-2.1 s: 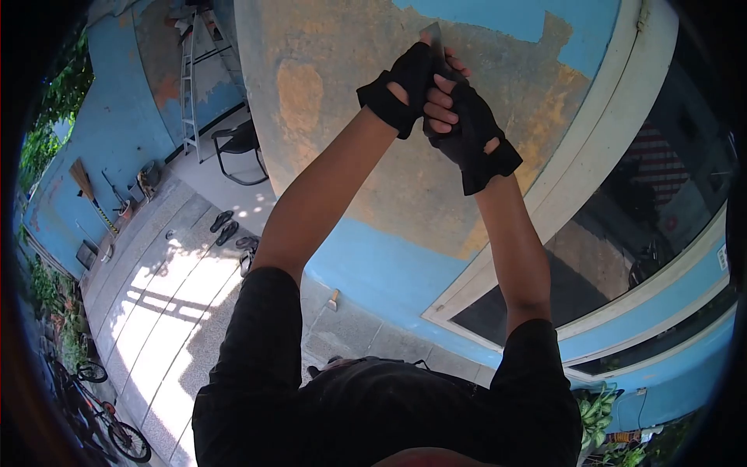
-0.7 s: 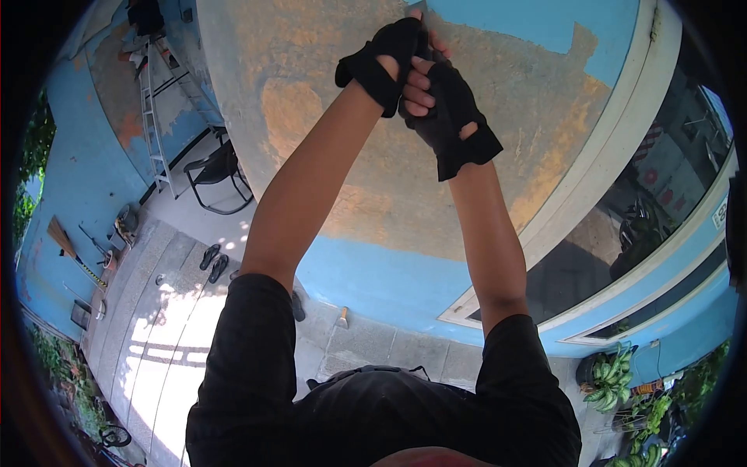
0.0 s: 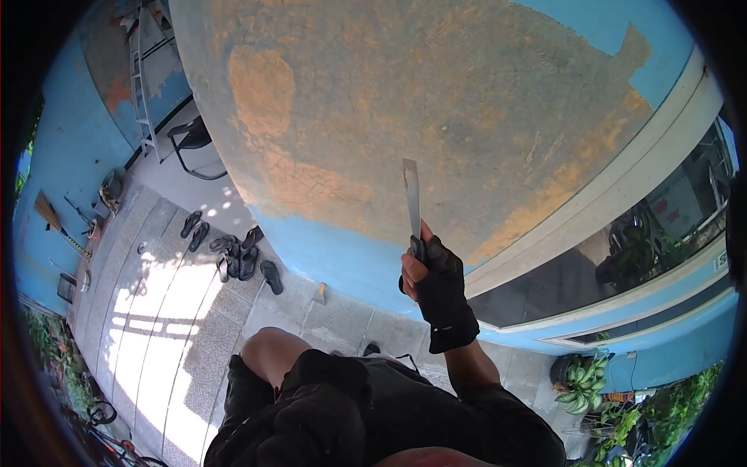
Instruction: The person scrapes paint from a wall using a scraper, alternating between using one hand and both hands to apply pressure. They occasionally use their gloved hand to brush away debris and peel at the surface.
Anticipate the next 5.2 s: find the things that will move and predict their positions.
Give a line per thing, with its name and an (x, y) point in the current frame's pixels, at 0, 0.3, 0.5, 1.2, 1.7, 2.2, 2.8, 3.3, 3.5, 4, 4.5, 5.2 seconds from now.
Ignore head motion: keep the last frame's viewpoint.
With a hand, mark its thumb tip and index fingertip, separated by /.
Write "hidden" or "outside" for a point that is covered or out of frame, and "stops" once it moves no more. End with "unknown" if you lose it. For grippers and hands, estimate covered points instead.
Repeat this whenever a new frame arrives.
metal paint scraper with black handle: (416, 219) (412, 223) (433, 217) (431, 73) (444, 12) (455, 12) (452, 22) (442, 11) outside outside (442, 1) (442, 13)
left hand: (355, 466)/outside (414, 424)/(435, 430) (412, 387)/(449, 368) (342, 112)/(376, 116) outside/(478, 12) outside/(473, 12) outside/(466, 17) outside outside outside/(462, 3) stops
right hand: (401, 259)/(413, 215) (401, 263)/(411, 220) (415, 245)/(431, 212) (427, 99)/(431, 70) (436, 27)/(446, 27) (449, 26)/(470, 27) (444, 38)/(462, 36) (429, 15)/(449, 11) (431, 11)/(450, 7) (431, 17)/(451, 11) (424, 20)/(445, 13) (424, 24)/(447, 19)

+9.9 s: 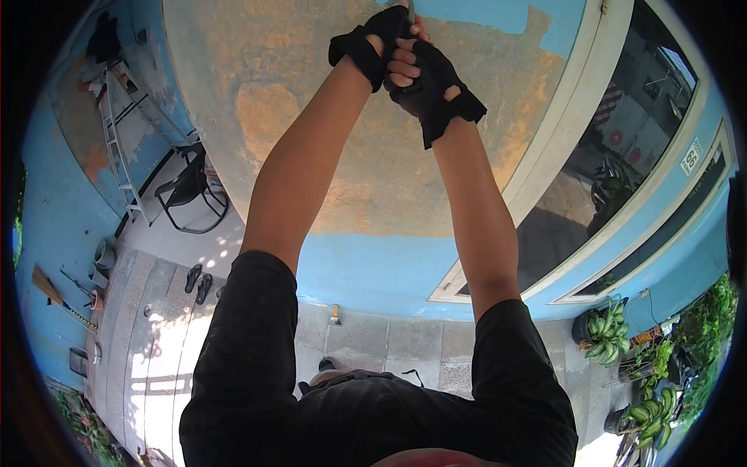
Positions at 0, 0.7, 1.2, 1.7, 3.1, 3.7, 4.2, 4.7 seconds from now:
metal paint scraper with black handle: (407, 27) (396, 38) (395, 42) (395, 32) (370, 288) (360, 279) (419, 268) (450, 234)
left hand: (403, 5)/(412, 21) (395, 9)/(401, 26) (398, 18)/(403, 36) (390, 8)/(397, 26) (367, 296)/(384, 300) (324, 280)/(367, 281) (388, 270)/(436, 265) (429, 281)/(467, 280)
right hand: (402, 41)/(417, 34) (387, 48)/(404, 41) (386, 54)/(402, 47) (387, 42)/(402, 38) (372, 311)/(374, 285) (359, 301)/(363, 279) (414, 291)/(422, 269) (445, 253)/(442, 237)

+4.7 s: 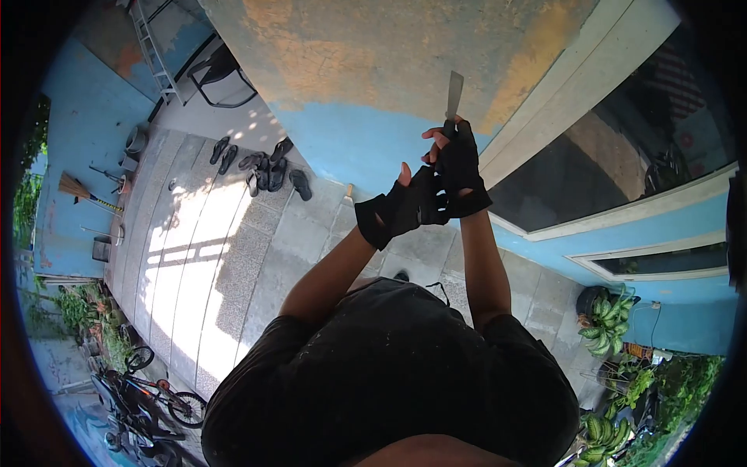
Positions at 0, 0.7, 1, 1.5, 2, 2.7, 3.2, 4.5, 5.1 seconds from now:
metal paint scraper with black handle: (451, 114) (463, 139) (448, 136) (440, 96) outside outside outside outside outside
left hand: (399, 154)/(454, 170) (448, 167)/(454, 168) (439, 166)/(447, 169) (399, 96)/(421, 85) outside outside outside unknown
right hand: (439, 133)/(442, 116) (443, 175)/(456, 141) (427, 175)/(441, 141) (441, 118)/(439, 95) outside outside outside outside outside

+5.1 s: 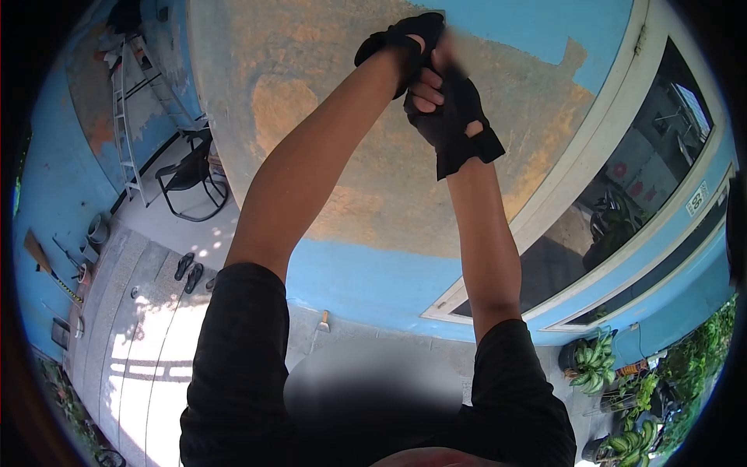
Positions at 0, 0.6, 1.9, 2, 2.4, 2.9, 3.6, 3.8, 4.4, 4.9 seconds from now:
metal paint scraper with black handle: (435, 47) (445, 48) (455, 40) (453, 40) (448, 23) (451, 27) (451, 45) (444, 26) (454, 36) (456, 37)
left hand: (441, 25)/(445, 36) (449, 25)/(453, 37) (451, 17)/(456, 29) (453, 15)/(457, 27) (445, 4)/(456, 21) (448, 17)/(456, 29) (443, 18)/(455, 35) (447, 20)/(455, 37) (453, 17)/(465, 33) (457, 20)/(467, 35)
right hand: (437, 56)/(446, 52) (445, 51)/(452, 48) (451, 48)/(460, 43) (451, 49)/(459, 44) (446, 36)/(459, 36) (449, 38)/(463, 35) (444, 51)/(453, 45) (443, 41)/(451, 37) (455, 50)/(461, 46) (459, 48)/(465, 43)

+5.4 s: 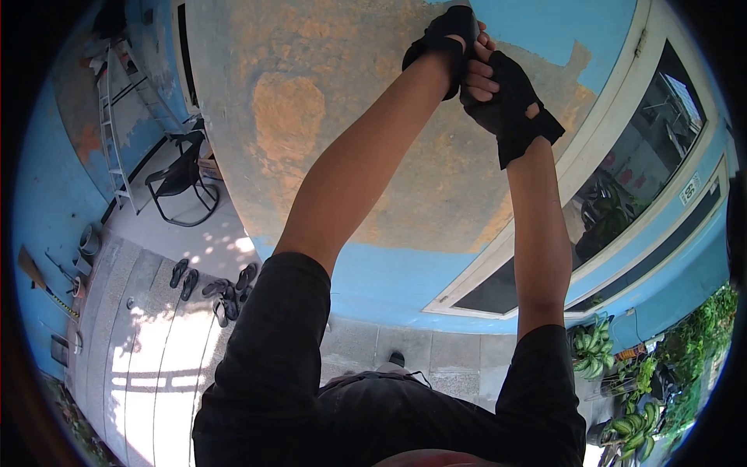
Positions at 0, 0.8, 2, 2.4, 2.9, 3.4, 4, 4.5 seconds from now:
metal paint scraper with black handle: (473, 35) (492, 131) (360, 266) (407, 290) (386, 304) (363, 303) (333, 278) (331, 277)
left hand: (472, 22)/(482, 37) (406, 257)/(409, 263) (362, 255)/(381, 251) (412, 278)/(423, 288) (395, 291)/(402, 304) (382, 301)/(388, 291) (347, 289)/(346, 287) (345, 283)/(344, 281)
right hand: (479, 47)/(486, 42) (499, 163)/(502, 135) (394, 283)/(393, 260) (413, 308)/(409, 268) (439, 306)/(440, 258) (461, 267)/(409, 259) (413, 269)/(358, 253) (404, 270)/(349, 256)

